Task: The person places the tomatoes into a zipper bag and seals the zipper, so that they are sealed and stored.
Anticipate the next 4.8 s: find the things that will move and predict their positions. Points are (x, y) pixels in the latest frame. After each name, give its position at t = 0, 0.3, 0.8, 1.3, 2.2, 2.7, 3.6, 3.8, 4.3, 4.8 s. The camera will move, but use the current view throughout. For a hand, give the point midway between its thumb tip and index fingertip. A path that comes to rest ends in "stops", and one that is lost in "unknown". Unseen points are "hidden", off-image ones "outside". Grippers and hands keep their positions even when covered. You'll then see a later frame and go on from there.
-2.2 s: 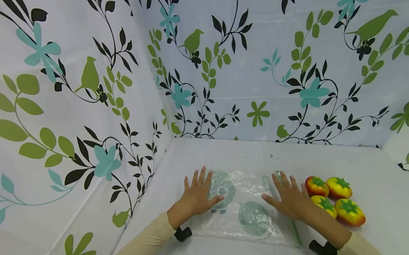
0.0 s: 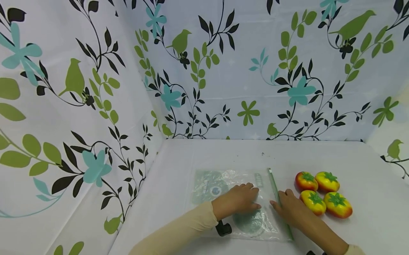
left hand: (255, 199) (256, 200) (262, 196) (265, 192) (266, 192) (265, 196) (257, 195) (252, 194) (242, 194) (235, 194)
right hand: (272, 200) (275, 202) (274, 206) (274, 209) (275, 213) (275, 211) stops

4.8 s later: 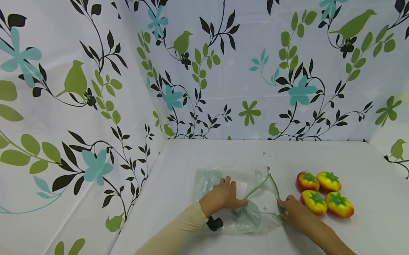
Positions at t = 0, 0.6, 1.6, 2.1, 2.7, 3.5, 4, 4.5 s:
right hand: (274, 210) (273, 209) (312, 187) (336, 197) (341, 206) (339, 207) stops

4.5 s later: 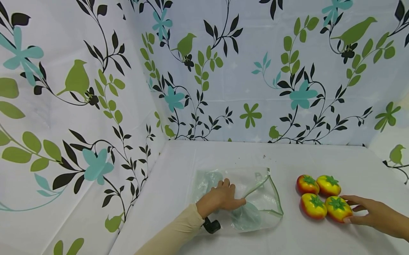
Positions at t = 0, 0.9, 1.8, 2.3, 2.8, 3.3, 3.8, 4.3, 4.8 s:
yellow-red tomato: (339, 209) (338, 201) (316, 189) (298, 189) (284, 192) (278, 193) (273, 195) (267, 196) (259, 196)
right hand: (337, 211) (336, 201) (317, 187) (296, 189) (283, 192) (277, 194) (272, 195) (266, 197) (259, 197)

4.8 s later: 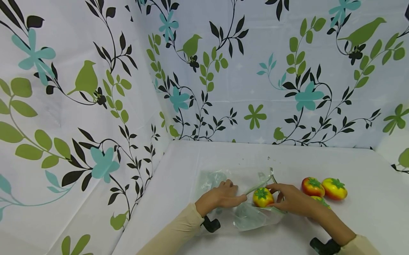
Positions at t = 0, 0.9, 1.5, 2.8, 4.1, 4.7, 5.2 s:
yellow-red tomato: (263, 198) (256, 198) (254, 193) (248, 182) stops
right hand: (263, 198) (259, 202) (256, 201) (250, 197) (318, 169) (337, 178) (339, 185)

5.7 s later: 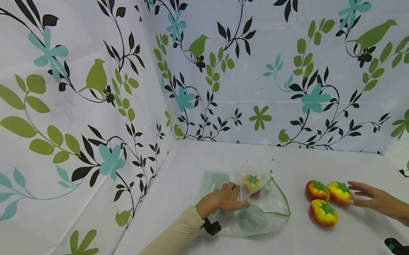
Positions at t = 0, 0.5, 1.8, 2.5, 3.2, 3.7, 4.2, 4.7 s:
yellow-red tomato: (340, 193) (340, 193) (343, 192) (336, 181) (306, 188) (294, 192) (285, 197) (277, 199)
right hand: (342, 192) (340, 192) (344, 192) (338, 181) (306, 186) (295, 191) (284, 195) (277, 197)

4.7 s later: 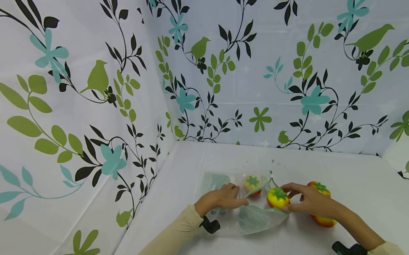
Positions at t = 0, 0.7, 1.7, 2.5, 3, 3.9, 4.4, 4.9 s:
yellow-red tomato: (278, 199) (275, 198) (262, 202) (256, 204) (255, 204) (255, 203) (249, 204) hidden
right hand: (278, 197) (275, 196) (262, 202) (263, 209) (260, 208) (257, 206) (250, 205) (247, 201)

